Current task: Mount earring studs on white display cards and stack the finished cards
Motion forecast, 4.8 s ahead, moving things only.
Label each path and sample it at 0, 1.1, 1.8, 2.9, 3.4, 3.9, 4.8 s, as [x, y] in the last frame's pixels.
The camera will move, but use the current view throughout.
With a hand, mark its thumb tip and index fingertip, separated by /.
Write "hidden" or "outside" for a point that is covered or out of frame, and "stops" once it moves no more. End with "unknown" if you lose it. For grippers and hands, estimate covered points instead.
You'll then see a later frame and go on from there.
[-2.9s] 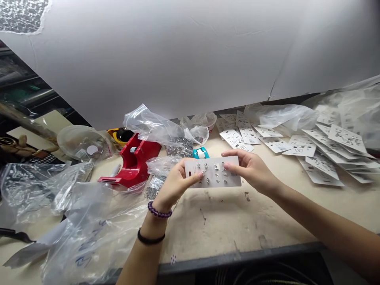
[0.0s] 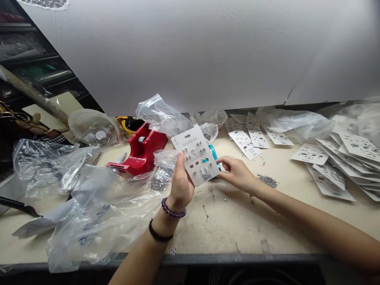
white earring display card: [196, 155] [186, 154] [190, 156] [213, 163] [213, 159] [216, 161] [214, 155]
left hand: [181, 150]/[196, 141] [170, 148]/[182, 139] [175, 149]/[188, 140] [203, 157]/[199, 152] [206, 158]/[199, 153] [210, 160]/[207, 153] [204, 157]/[203, 147]
right hand: [214, 172]/[214, 167] [216, 175]/[213, 176] [219, 181]/[221, 185] [250, 153]/[247, 149] [240, 163]/[236, 158] [232, 162]/[231, 157] [243, 154]/[233, 152]

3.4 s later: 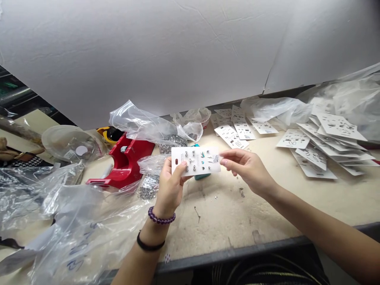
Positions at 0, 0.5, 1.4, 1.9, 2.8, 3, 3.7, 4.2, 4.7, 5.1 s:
white earring display card: [196, 161] [200, 162] [197, 156] [205, 177] [199, 185] [200, 186] [208, 189] [225, 198] [227, 199] [219, 176]
left hand: [187, 161]/[182, 156] [191, 163]/[188, 155] [185, 160]/[184, 150] [207, 177]/[197, 155] [204, 171]/[202, 170] [201, 170]/[204, 167] [199, 170]/[206, 171] [209, 185]/[206, 192] [205, 181]/[205, 173] [201, 171]/[201, 162]
right hand: [221, 161]/[219, 156] [215, 160]/[215, 155] [223, 151]/[216, 150] [219, 165]/[213, 165] [205, 166]/[202, 170] [204, 165]/[201, 167] [206, 157]/[203, 158] [203, 172]/[206, 177] [204, 166]/[208, 172] [213, 162]/[215, 170]

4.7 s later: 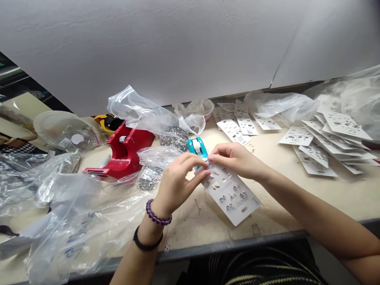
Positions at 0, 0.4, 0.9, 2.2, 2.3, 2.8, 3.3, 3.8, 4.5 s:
white earring display card: [230, 192] [222, 169] [227, 174] [224, 172] [224, 172] [222, 173] [217, 175] [217, 175] [192, 152]
left hand: [208, 173]/[208, 166] [204, 164]/[204, 154] [205, 168]/[207, 166] [204, 167]/[207, 167] [204, 166]/[207, 167] [203, 166]/[204, 168] [195, 156]/[196, 154] [201, 162]/[203, 168] [180, 150]/[178, 152]
right hand: [208, 158]/[212, 165] [217, 154]/[218, 164] [220, 156]/[218, 163] [217, 156]/[218, 162] [217, 157]/[218, 163] [214, 160]/[216, 165] [211, 159]/[213, 166] [209, 158]/[212, 166] [218, 139]/[211, 140]

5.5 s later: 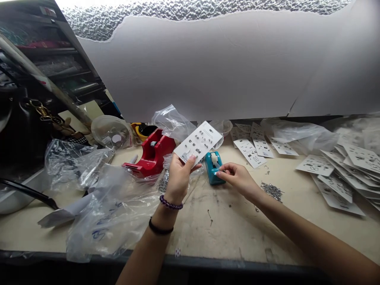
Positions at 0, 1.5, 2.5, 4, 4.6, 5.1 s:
white earring display card: [198, 143] [214, 147] [212, 143] [214, 145] [212, 148] [214, 160]
left hand: [195, 155]/[189, 148] [203, 159]/[203, 156] [204, 154]/[205, 148] [204, 157]/[204, 149] [200, 157]/[199, 150] [204, 160]/[186, 142]
right hand: [217, 172]/[219, 173] [224, 185]/[223, 188] [223, 181]/[224, 188] [228, 190]/[228, 194] [245, 181]/[243, 178] [236, 158]/[237, 138]

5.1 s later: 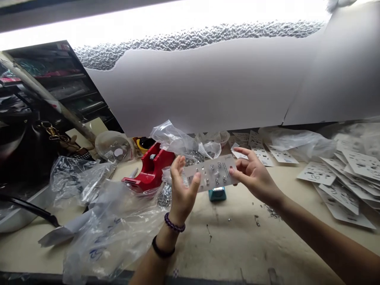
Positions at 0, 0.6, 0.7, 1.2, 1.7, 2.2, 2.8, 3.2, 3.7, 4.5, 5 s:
white earring display card: [210, 174] [214, 185] [213, 185] [211, 187] [213, 195] stops
left hand: [200, 174]/[183, 157] [215, 190]/[212, 183] [214, 189]/[211, 184] [210, 182]/[209, 175] [208, 186]/[210, 175] [213, 186]/[212, 177] [216, 189]/[207, 176] [217, 188]/[209, 183] [216, 186]/[210, 182] stops
right hand: [230, 171]/[232, 151] [227, 183]/[226, 160] [226, 183]/[226, 161] [225, 166]/[221, 165] [219, 180]/[216, 185] [224, 183]/[219, 187] [222, 184]/[216, 186] [219, 183]/[217, 183] [219, 183]/[212, 182] [220, 183]/[212, 179] [219, 183]/[211, 178]

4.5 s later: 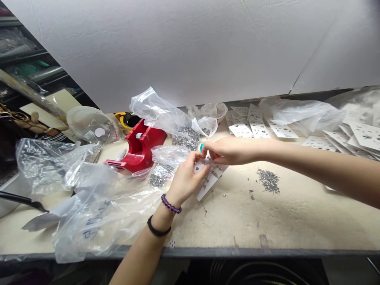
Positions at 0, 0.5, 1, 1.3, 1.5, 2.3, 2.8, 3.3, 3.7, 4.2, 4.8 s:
left hand: [210, 165]/[206, 159] [210, 167]/[206, 158] [210, 167]/[205, 157] [210, 167]/[203, 154] [210, 167]/[203, 154] [212, 166]/[205, 154] [210, 164]/[198, 148] [212, 166]/[201, 149] [214, 169]/[203, 148] [217, 170]/[207, 152] [216, 169]/[209, 155]

